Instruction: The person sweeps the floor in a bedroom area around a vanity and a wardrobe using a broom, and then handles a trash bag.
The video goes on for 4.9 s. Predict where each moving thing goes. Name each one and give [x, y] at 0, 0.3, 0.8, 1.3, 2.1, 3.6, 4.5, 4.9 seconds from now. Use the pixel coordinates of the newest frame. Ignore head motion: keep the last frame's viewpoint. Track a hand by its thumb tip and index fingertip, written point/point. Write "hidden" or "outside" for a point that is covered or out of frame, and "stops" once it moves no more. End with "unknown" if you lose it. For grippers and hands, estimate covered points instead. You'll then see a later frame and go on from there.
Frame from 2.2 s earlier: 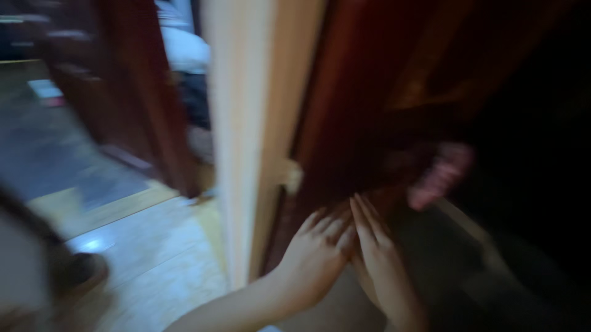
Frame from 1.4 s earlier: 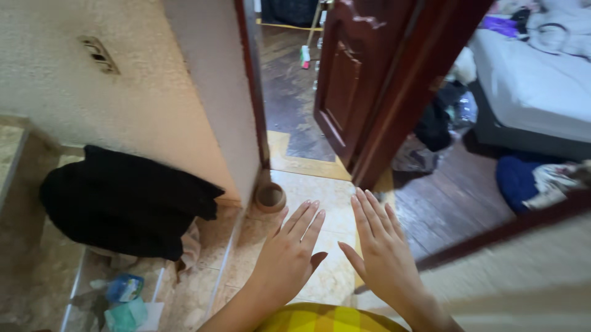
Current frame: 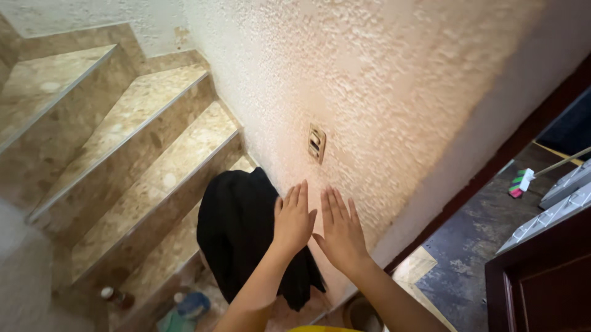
left hand: [315, 211]/[303, 181] [319, 187]/[306, 162] [330, 184]/[315, 161] [336, 227]/[331, 230] [590, 329]/outside [589, 136]/outside [540, 87]/[545, 75] [550, 77]/[559, 67]
right hand: [314, 233]/[324, 191] [315, 219]/[325, 179] [320, 218]/[331, 176] [334, 231]/[337, 200] outside [590, 135]/outside [541, 89]/[548, 71] [552, 79]/[564, 64]

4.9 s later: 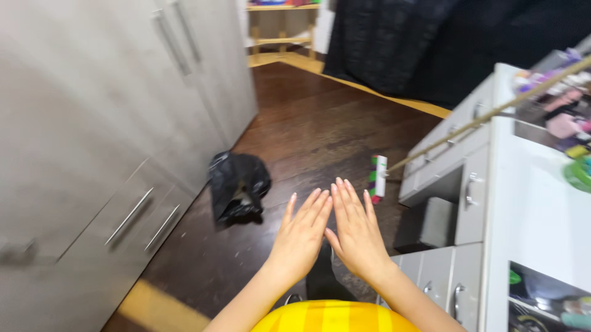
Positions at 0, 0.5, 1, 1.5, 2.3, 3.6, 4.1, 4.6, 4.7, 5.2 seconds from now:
broom with wooden handle: [466, 128] [466, 128] [466, 128] [466, 128] [533, 153] [395, 173] [389, 184] [383, 191] [378, 192] [371, 169]
left hand: [319, 233]/[329, 199] [377, 124]/[388, 95] [407, 56]/[423, 33] [448, 42]/[474, 25] [543, 109]/[543, 105] [434, 136]/[429, 131] [426, 147]/[422, 140] [410, 152]/[409, 147] [406, 156]/[406, 151] [395, 137]/[394, 134]
right hand: [326, 230]/[336, 188] [382, 126]/[399, 94] [408, 67]/[431, 41] [473, 48]/[508, 28] outside [522, 35]/[492, 46] [515, 29]/[485, 45] [489, 48]/[468, 52] [492, 43]/[464, 50] [466, 34]/[442, 43]

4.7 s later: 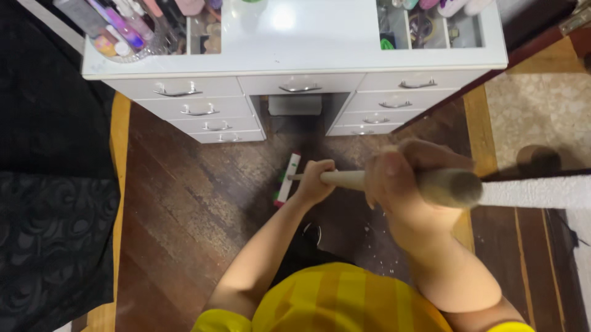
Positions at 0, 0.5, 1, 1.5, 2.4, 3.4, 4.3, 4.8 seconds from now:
broom with wooden handle: [338, 179] [306, 201] [306, 236] [220, 243] [317, 263] [353, 282] [242, 321] outside
left hand: [339, 173]/[331, 174] [306, 192]/[301, 194] [312, 220]/[304, 223] [226, 228]/[223, 231] [321, 237]/[312, 241] [345, 252]/[337, 256] [255, 284]/[250, 288] [213, 318]/[210, 321]
right hand: [387, 148]/[401, 190] [354, 194]/[367, 227] [298, 290]/[325, 321] [201, 277]/[224, 299] outside outside outside outside

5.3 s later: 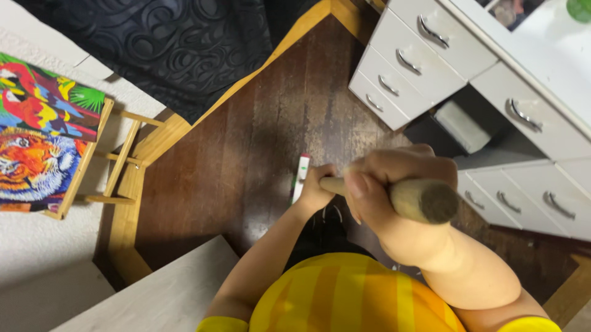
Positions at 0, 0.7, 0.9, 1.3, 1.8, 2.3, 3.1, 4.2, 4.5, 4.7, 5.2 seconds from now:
broom with wooden handle: [332, 184] [271, 189] [255, 197] [256, 201] [275, 195] [225, 223] [234, 234] [282, 247] [301, 244] [307, 255] [287, 290]
left hand: [342, 183]/[334, 185] [277, 181]/[273, 183] [262, 189]/[258, 192] [273, 188]/[268, 190] [293, 180]/[289, 180] [246, 201]/[243, 200] [255, 211]/[249, 219] [284, 221]/[280, 225] [304, 217]/[300, 220] [309, 225]/[303, 228] [287, 252]/[282, 256]
right hand: [352, 168]/[369, 201] [280, 172]/[299, 193] [251, 179]/[271, 200] [237, 202]/[261, 220] [262, 203]/[283, 220] [176, 231]/[206, 243] [192, 248]/[220, 259] [282, 279]/[317, 287] [309, 292]/[352, 313] [322, 313]/outside outside

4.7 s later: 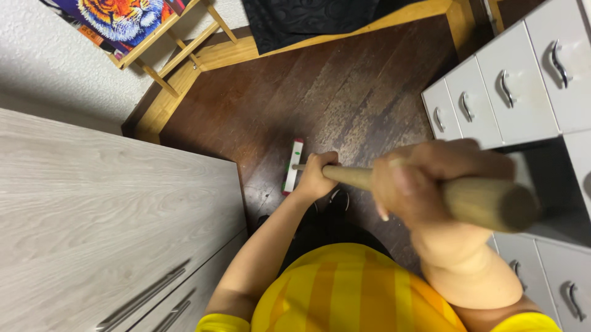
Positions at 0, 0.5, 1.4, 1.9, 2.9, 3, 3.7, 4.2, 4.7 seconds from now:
broom with wooden handle: [344, 175] [307, 199] [487, 244] [541, 278] [545, 286] [551, 295] outside outside outside
left hand: [341, 171]/[333, 171] [305, 186]/[299, 187] [441, 213]/[433, 212] [480, 241]/[469, 240] [476, 246]/[468, 241] [482, 256]/[474, 250] [518, 270]/[512, 263] outside/[537, 325] outside
right hand: [396, 165]/[410, 207] [348, 203]/[379, 234] outside outside outside outside outside outside outside

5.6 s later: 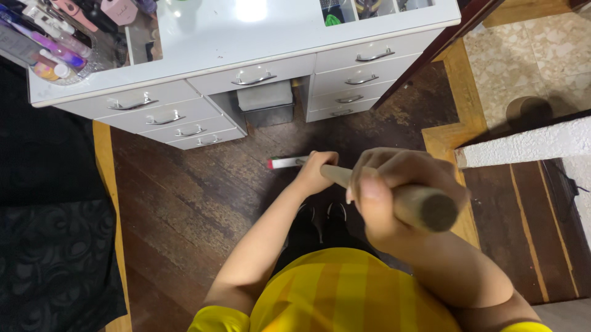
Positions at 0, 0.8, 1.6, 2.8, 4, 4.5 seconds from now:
broom with wooden handle: [336, 174] [350, 165] [374, 169] [432, 149] [502, 155] outside
left hand: [339, 169]/[330, 168] [350, 162]/[343, 159] [372, 169]/[363, 163] [411, 155]/[406, 150] [456, 166]/[452, 158] [519, 207]/[511, 197]
right hand: [361, 177]/[380, 195] [389, 166]/[396, 193] [413, 174]/[418, 204] [525, 139]/[513, 167] outside outside

